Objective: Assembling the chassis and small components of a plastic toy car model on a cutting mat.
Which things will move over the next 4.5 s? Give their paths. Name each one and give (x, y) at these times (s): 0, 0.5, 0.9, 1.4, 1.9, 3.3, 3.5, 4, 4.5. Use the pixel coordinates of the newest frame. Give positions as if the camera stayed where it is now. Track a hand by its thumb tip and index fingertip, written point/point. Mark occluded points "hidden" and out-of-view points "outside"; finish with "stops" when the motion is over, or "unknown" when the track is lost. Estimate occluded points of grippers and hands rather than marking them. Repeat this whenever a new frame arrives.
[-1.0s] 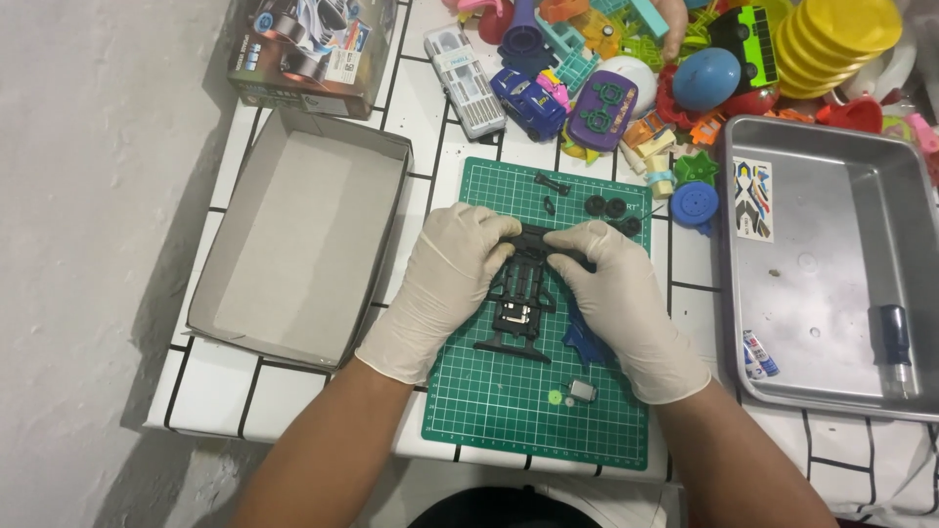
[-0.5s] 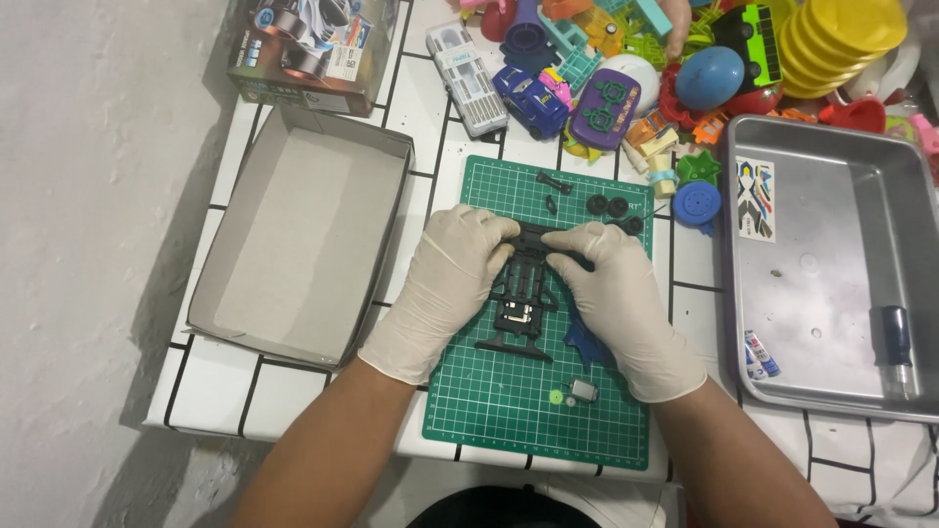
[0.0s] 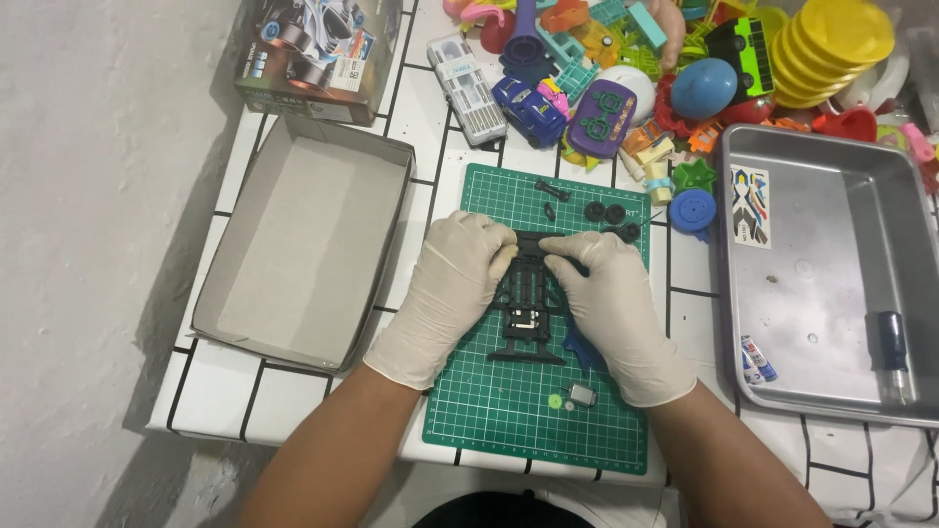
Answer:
black toy car chassis: (527, 296) (525, 295) (537, 282) (554, 261) (560, 258) (555, 269) (555, 272) (553, 272) (555, 280)
left hand: (516, 242)/(517, 242) (519, 243)/(506, 250) (522, 236)/(516, 236) (536, 233)/(530, 226) (560, 250)/(549, 208) (550, 244)/(549, 225) (557, 249)/(552, 228) (542, 246)/(542, 224) (546, 251)/(543, 218)
right hand: (551, 257)/(540, 244) (554, 261)/(556, 256) (564, 246)/(566, 238) (574, 246)/(585, 222) (587, 256)/(596, 238) (586, 256)/(595, 246) (577, 257)/(588, 246) (580, 259)/(591, 248) (583, 247)/(592, 233)

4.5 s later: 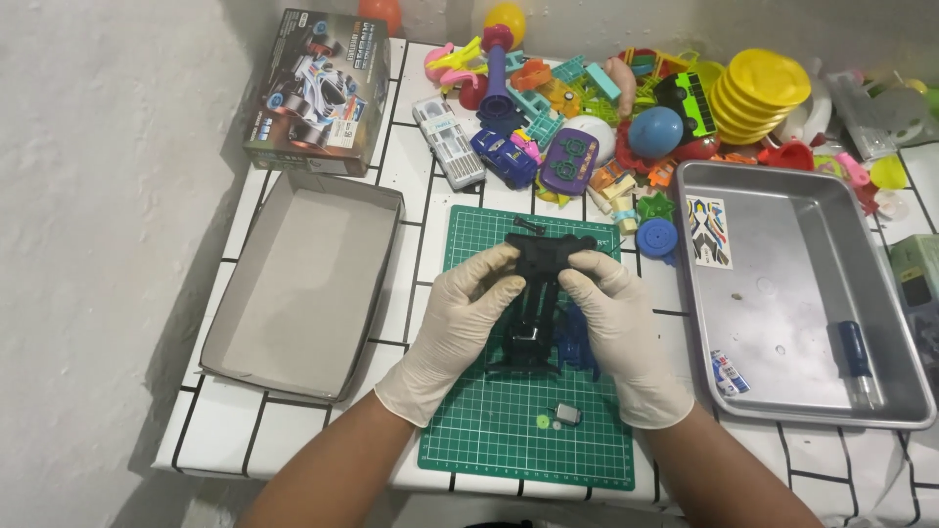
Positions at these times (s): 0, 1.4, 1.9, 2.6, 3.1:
black toy car chassis: (534, 305) (523, 316) (515, 333) stops
small red plastic part: hidden hidden (470, 305) (506, 290) (530, 280)
left hand: (523, 280)/(519, 251) (534, 278)/(528, 257) (468, 242)/(477, 225) (475, 300)/(472, 291) (538, 285)/(534, 266)
right hand: (559, 275)/(566, 263) (542, 287)/(545, 241) (527, 307)/(527, 278) (597, 263)/(594, 289) (543, 291)/(545, 263)

